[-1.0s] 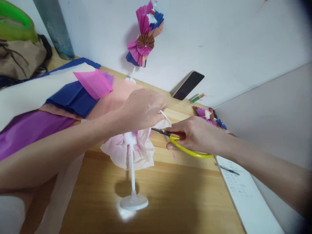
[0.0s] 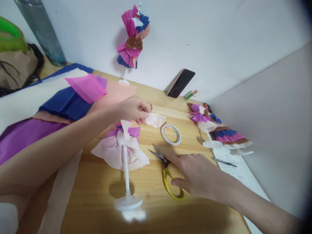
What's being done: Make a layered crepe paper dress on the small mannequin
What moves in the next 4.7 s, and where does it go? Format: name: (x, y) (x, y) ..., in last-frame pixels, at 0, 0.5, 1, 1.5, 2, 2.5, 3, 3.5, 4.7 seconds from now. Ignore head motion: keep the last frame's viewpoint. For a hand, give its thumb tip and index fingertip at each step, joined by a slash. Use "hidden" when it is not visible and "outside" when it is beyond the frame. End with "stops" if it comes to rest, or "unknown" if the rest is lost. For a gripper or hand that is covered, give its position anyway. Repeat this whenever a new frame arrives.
scissors with red and yellow handles: (169, 158) (169, 174) stops
small mannequin in pink, purple and pale paper dress: (123, 144) (123, 144) (123, 144) (122, 145) (126, 145) (132, 148) (130, 150) (128, 151) (126, 154)
small pale pink crepe paper scrap: (155, 120) (154, 119) (148, 122) stops
left hand: (147, 119)/(149, 122) (149, 109)/(151, 108) (138, 93)/(142, 91) (110, 145)/(105, 145) (119, 138)/(112, 140) (132, 137)/(125, 138) (125, 138)/(115, 145) (121, 140)/(108, 147) (130, 139)/(129, 145)

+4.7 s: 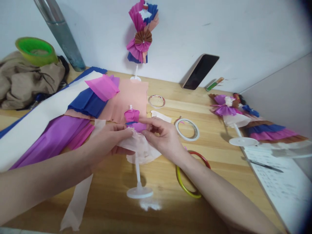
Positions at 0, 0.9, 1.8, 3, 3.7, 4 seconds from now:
small mannequin in pink, purple and pale paper dress: (136, 144) (134, 144) (133, 145) (133, 146) (132, 148) (127, 147)
left hand: (140, 131)/(139, 137) (137, 128)/(139, 132) (135, 132)/(131, 132) (122, 137)/(128, 136) (140, 153)/(143, 148) unknown
right hand: (144, 130)/(137, 122) (143, 133)/(132, 123) (146, 133)/(136, 125) (155, 145)/(141, 138) (137, 156)/(132, 141) (148, 149)/(133, 141)

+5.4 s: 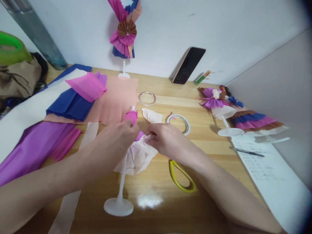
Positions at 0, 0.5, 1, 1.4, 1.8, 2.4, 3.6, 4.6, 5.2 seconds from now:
small mannequin in pink, purple and pale paper dress: (132, 151) (140, 155) (142, 157) (141, 157) (139, 159) (138, 156) (144, 151) (146, 154) (149, 155)
left hand: (131, 142)/(132, 147) (142, 138)/(149, 141) (142, 145)/(151, 150) (146, 143)/(138, 147) (141, 142)/(140, 149) (134, 141)/(133, 149) (139, 134)/(148, 138) (138, 138)/(140, 140) (144, 146)/(137, 140)
right hand: (153, 138)/(149, 139) (150, 144)/(151, 147) (151, 140)/(152, 138) (155, 145)/(150, 144) (142, 156)/(146, 154) (148, 149)/(152, 153) (153, 138)/(156, 141) (148, 136)/(150, 133) (149, 137)/(148, 139)

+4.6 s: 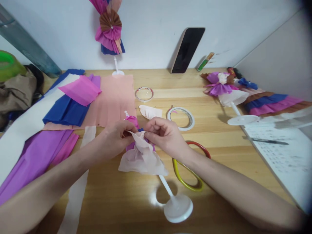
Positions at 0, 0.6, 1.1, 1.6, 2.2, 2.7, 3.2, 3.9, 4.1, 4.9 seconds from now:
small mannequin in pink, purple and pale paper dress: (144, 155) (147, 156) (146, 151) (137, 153) (138, 159) (141, 161) (148, 160) (157, 156) (159, 156) (154, 156)
left hand: (135, 138)/(137, 141) (141, 146)/(133, 141) (142, 143)/(133, 149) (136, 127)/(122, 135) (139, 126)/(132, 132) (132, 125)/(131, 130) (141, 158)/(141, 166) (164, 182)/(163, 156) (167, 179)/(162, 152) (165, 183)/(162, 158)
right hand: (144, 136)/(146, 132) (146, 136)/(145, 139) (149, 132)/(152, 133) (144, 141)/(142, 145) (144, 150)/(139, 154) (148, 152)/(142, 158) (153, 149)/(148, 155) (157, 142)/(156, 144) (157, 142)/(156, 142) (155, 140)/(160, 146)

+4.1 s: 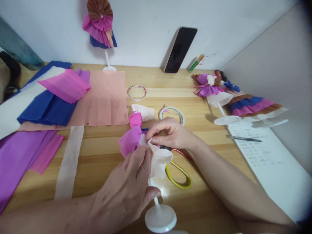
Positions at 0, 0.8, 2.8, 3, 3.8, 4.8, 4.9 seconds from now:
small mannequin in pink, purple and pale paper dress: (150, 157) (146, 157) (131, 152) (135, 151) (135, 143) stops
left hand: (158, 181)/(153, 154) (155, 184)/(154, 159) (133, 137)/(132, 143) (130, 142)/(134, 146) (139, 160)/(144, 148) (139, 158)/(143, 148) (139, 157)/(143, 149)
right hand: (148, 143)/(148, 143) (146, 141)/(151, 147) (139, 139)/(140, 138) (140, 139)/(141, 133) (142, 138)/(145, 132) (141, 135)/(149, 133) (141, 135)/(148, 134)

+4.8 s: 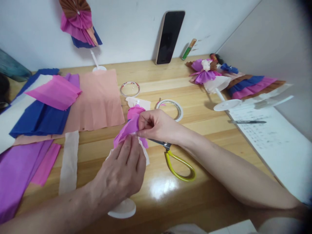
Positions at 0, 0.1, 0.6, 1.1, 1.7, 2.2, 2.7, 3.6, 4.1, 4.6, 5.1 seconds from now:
small mannequin in pink, purple and pale paper dress: (130, 143) (130, 143) (131, 143) (132, 142) (132, 142) (132, 142) (131, 140) (131, 140) (132, 142) (128, 145) (122, 148)
left hand: (137, 158)/(140, 147) (136, 158)/(141, 148) (136, 156)/(140, 147) (135, 158)/(140, 146) (133, 156)/(139, 146) (132, 157)/(139, 146) (130, 153)/(137, 143) (133, 157)/(138, 147) (134, 156)/(138, 147) (129, 166)/(133, 164) (103, 162)/(106, 152)
right hand: (137, 134)/(145, 131) (138, 134)/(144, 132) (141, 134)/(144, 132) (141, 133)/(143, 131) (136, 133)/(148, 131) (139, 125)/(148, 125) (150, 148)/(150, 150) (147, 133)/(147, 136) (145, 137)/(134, 140) (142, 138)/(135, 140) (142, 138)/(134, 140)

